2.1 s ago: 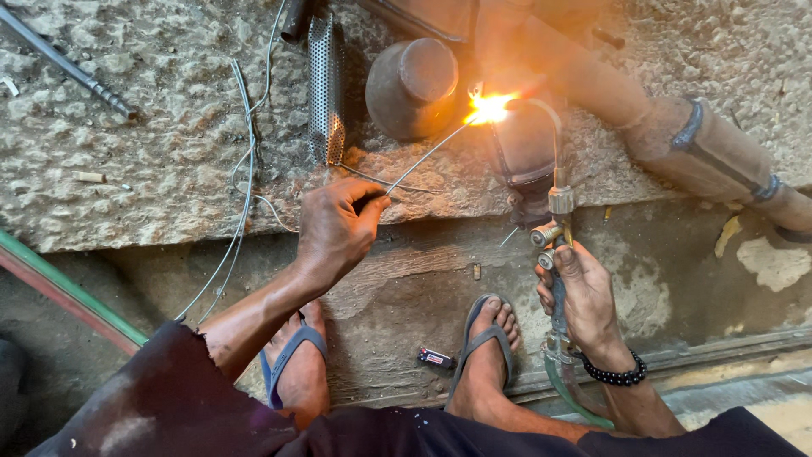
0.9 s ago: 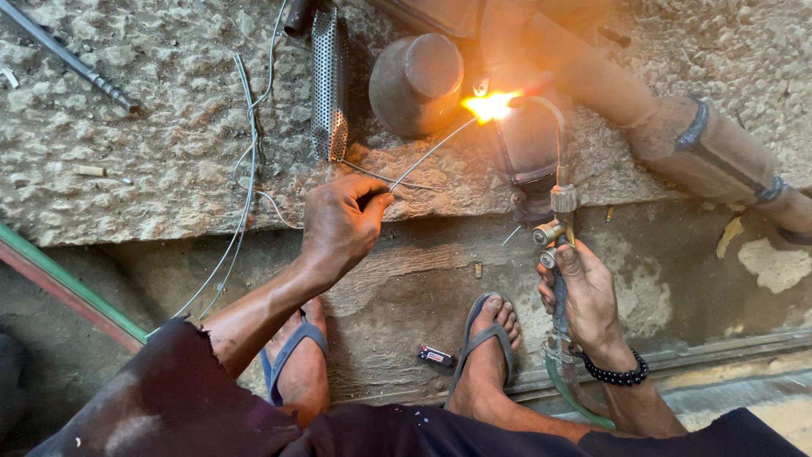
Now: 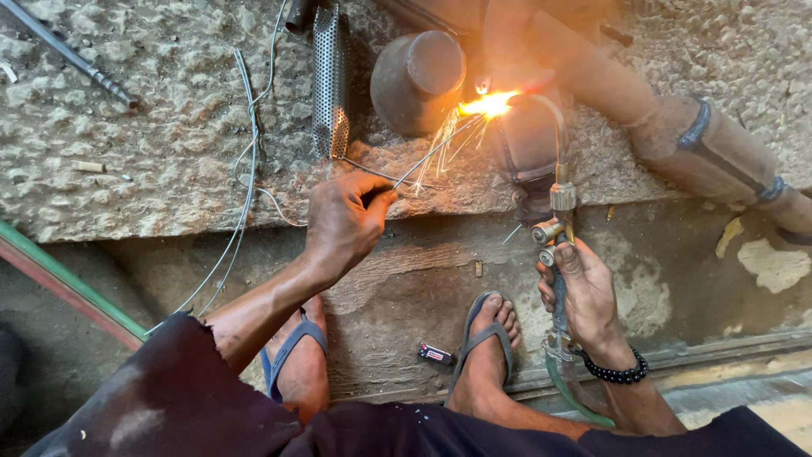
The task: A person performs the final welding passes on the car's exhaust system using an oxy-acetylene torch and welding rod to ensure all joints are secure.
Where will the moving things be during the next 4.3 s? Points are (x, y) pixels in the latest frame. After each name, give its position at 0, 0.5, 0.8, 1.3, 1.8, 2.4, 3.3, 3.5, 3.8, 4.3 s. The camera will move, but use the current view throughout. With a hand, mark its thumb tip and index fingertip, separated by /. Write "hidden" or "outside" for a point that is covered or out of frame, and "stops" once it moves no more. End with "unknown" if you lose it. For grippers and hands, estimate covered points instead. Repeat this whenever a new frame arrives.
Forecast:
oxy-acetylene welding torch: (560, 232) (559, 233) (559, 233) (559, 232) (558, 232) (559, 234) (581, 223) (623, 221) (646, 223) (718, 232)
short welding rod: (434, 150) (434, 149) (433, 149) (436, 151) (434, 148) (433, 148) (316, 20) (290, 73) (400, 143) (466, 198)
left hand: (395, 195)/(398, 196) (395, 199)/(397, 199) (395, 198)/(396, 197) (393, 197)/(397, 193) (396, 198)/(399, 195) (397, 195)/(400, 192) (238, 99)/(244, 101) (208, 160)/(216, 138) (342, 205)/(338, 206) (408, 276)/(395, 273)
right hand: (566, 247)/(548, 268) (567, 248)/(549, 269) (567, 247)/(549, 268) (566, 246)/(548, 267) (564, 248)/(548, 268) (566, 248)/(549, 269) (594, 241)/(567, 243) (641, 236)/(611, 238) (626, 259)/(625, 237) (699, 261)/(696, 252)

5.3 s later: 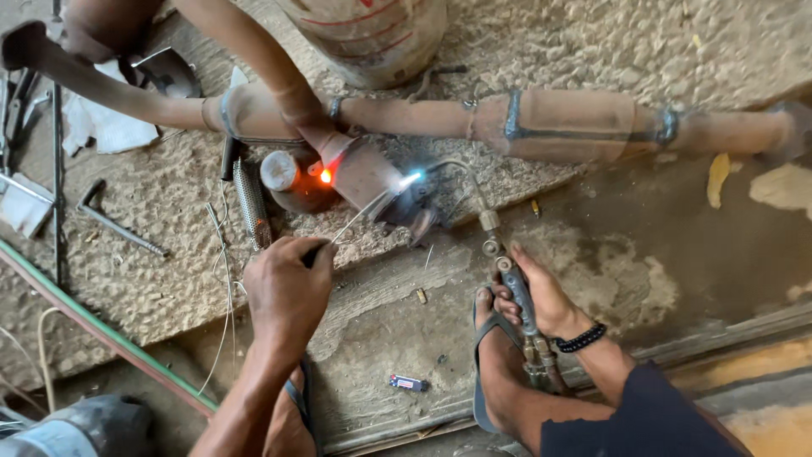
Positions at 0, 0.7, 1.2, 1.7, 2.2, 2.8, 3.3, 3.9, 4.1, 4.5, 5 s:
oxy-acetylene welding torch: (500, 254) (492, 255) (491, 255) (491, 255) (493, 255) (493, 254) (491, 255) (492, 254) (493, 254) (525, 247) (580, 235)
short welding rod: (359, 213) (382, 211) (383, 208) (384, 208) (387, 209) (385, 211) (384, 212) (385, 212) (386, 212) (387, 211) (372, 224)
thin bent wire: (231, 317) (231, 317) (231, 317) (231, 317) (231, 317) (231, 317) (231, 317) (231, 317) (231, 317) (231, 317) (204, 355)
left hand: (334, 256)/(331, 253) (360, 254)/(359, 253) (358, 247)/(359, 245) (362, 248)/(361, 245) (365, 250)/(364, 245) (366, 249)/(366, 245) (365, 250)/(365, 246) (367, 248)/(368, 242) (367, 249)/(366, 245) (365, 251)/(364, 246) (246, 284)/(242, 268)
right hand: (513, 245)/(497, 285) (492, 244)/(493, 282) (491, 244)/(494, 282) (492, 243)/(493, 283) (493, 242)/(493, 285) (493, 243)/(495, 285) (492, 242)/(495, 284) (494, 241)/(495, 284) (493, 241)/(495, 284) (540, 234)/(513, 273) (596, 231)/(567, 266)

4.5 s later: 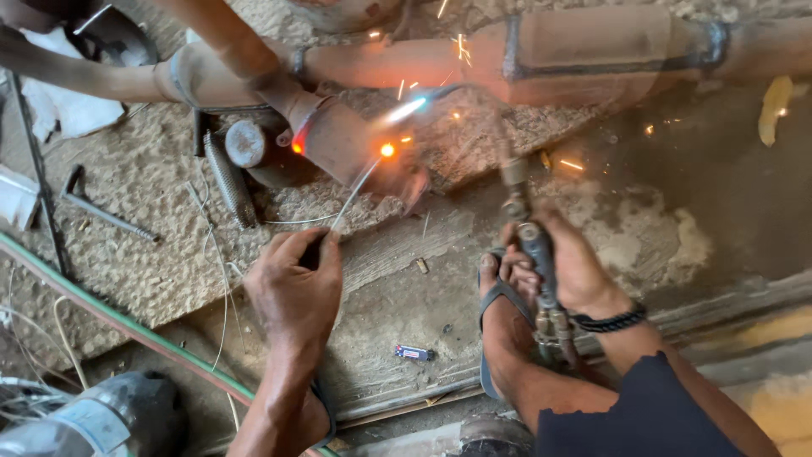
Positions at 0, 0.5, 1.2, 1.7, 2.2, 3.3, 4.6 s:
oxy-acetylene welding torch: (523, 218) (585, 205) (555, 226) (530, 240) (528, 238) (476, 303) (474, 309)
short welding rod: (355, 192) (338, 208) stops
long welding rod: (214, 239) (182, 242) (144, 300) hidden hidden (274, 310) (260, 320)
thin bent wire: (227, 302) (193, 350) (152, 309) outside hidden (169, 316) (169, 316)
left hand: (332, 241)/(330, 237) (225, 274)/(219, 257) (130, 346)/(121, 336) (253, 386)/(246, 374) (245, 374)/(246, 370) (267, 382)/(259, 356) (256, 376)/(260, 359)
right hand: (540, 203)/(509, 248) (605, 200)/(570, 242) (568, 217)/(540, 254) (541, 239)/(531, 260) (538, 234)/(523, 263) (471, 312)/(463, 319) (472, 317)/(485, 332)

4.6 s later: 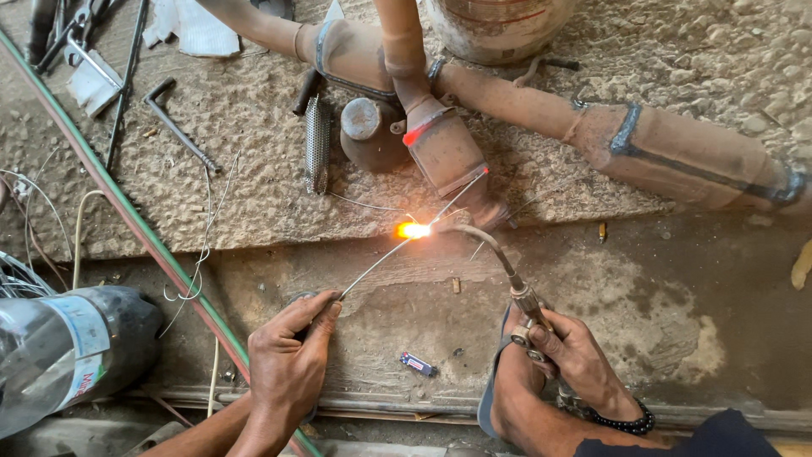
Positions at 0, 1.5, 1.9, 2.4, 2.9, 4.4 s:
oxy-acetylene welding torch: (533, 330) (604, 270) (566, 266) stops
long welding rod: (376, 264) (382, 260) (389, 258) (380, 255) (378, 253) (383, 243)
left hand: (337, 315)/(343, 302) (337, 316)/(333, 300) (354, 304)/(352, 287) (346, 302)/(339, 287) (345, 296)/(340, 281) (353, 291)/(346, 276)
right hand: (533, 335)/(534, 354) (589, 289)/(589, 299) (576, 269)/(568, 299) (573, 263)/(574, 296) (573, 263)/(570, 295) (578, 260)/(561, 289)

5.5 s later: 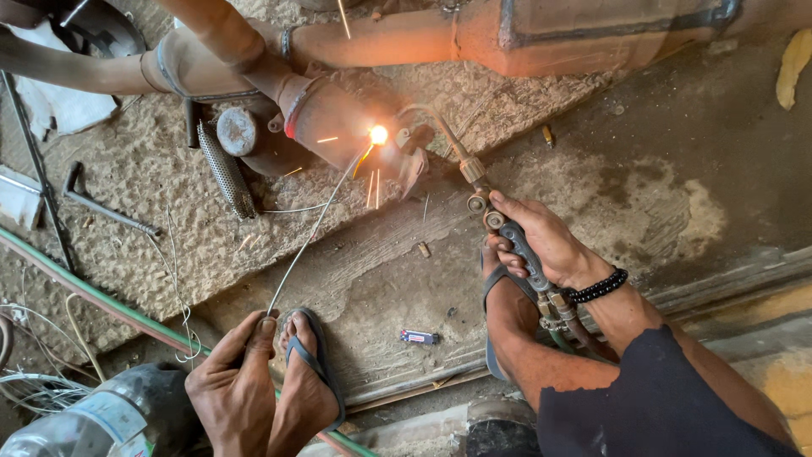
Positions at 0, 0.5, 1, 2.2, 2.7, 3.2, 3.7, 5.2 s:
long welding rod: (291, 268) (292, 270) (292, 272) (289, 272) (292, 270) (292, 271) (289, 273) (300, 251)
left hand: (273, 331)/(264, 317) (272, 333)/(264, 320) (271, 333)/(263, 320) (270, 335)/(263, 321) (274, 332)/(266, 320) (275, 333)/(267, 320) (273, 335)/(265, 322) (286, 332)/(285, 331)

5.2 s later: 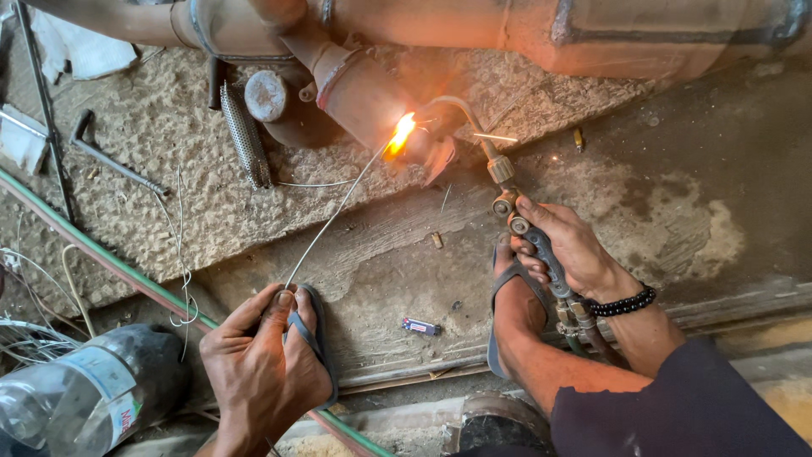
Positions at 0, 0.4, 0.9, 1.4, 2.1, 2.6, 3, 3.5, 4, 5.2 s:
oxy-acetylene welding torch: (513, 211) (511, 212) (511, 214) (509, 217) (507, 218) (506, 219) (504, 219) (503, 221) (499, 224) (496, 226)
left hand: (306, 302)/(304, 302) (303, 302)/(300, 294) (303, 302)/(305, 298) (301, 303)/(300, 296) (298, 305)/(297, 299) (295, 305)/(293, 298) (294, 307)/(292, 296) stops
right hand: (523, 207)/(522, 240) (521, 211)/(517, 236) (520, 214)/(505, 229) (520, 215)/(516, 240) (518, 217)/(503, 234) (517, 217)/(514, 244) (514, 219)/(496, 232) (513, 222)/(498, 238) (510, 225)/(501, 245) (503, 224)/(498, 251)

